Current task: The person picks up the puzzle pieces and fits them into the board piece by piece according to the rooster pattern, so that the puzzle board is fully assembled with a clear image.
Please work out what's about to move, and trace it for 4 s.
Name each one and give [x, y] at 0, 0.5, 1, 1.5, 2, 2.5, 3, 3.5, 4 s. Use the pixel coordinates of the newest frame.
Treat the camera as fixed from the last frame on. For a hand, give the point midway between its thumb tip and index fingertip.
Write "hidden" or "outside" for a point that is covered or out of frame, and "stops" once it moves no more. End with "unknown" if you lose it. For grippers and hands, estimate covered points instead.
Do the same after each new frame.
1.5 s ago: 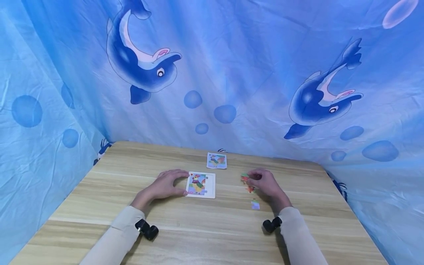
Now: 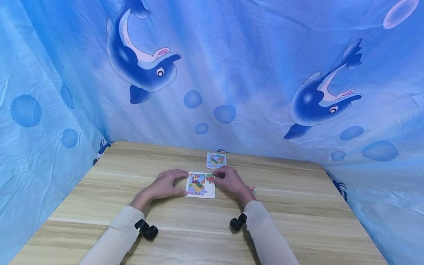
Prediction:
orange puzzle piece: [252, 188] [252, 188] [252, 188] [252, 188] [252, 189] [251, 190] [250, 189] [251, 189] [238, 183]
right hand: [208, 179] [208, 179] [208, 179] [210, 178] [241, 185] [251, 192] [251, 192] [251, 192] [239, 186]

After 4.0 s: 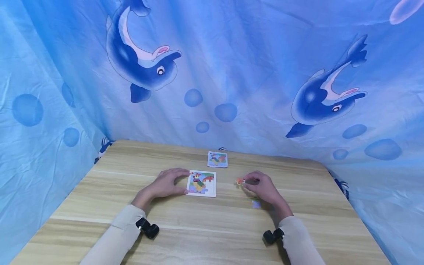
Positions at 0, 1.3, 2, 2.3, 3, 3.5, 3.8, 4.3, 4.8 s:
orange puzzle piece: [239, 182] [209, 182] stops
right hand: [240, 185] [209, 185] [208, 185] [208, 185] [204, 184] [209, 185] [226, 188] [252, 201] [255, 207]

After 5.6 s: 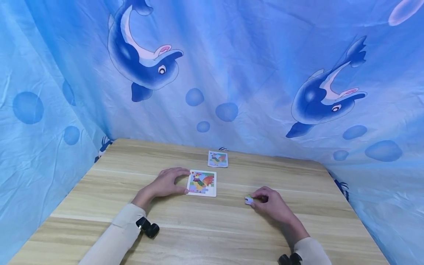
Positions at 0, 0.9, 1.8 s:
purple and green puzzle piece: [249, 200] [213, 189] [210, 189]
right hand: [248, 203] [212, 190] [207, 192]

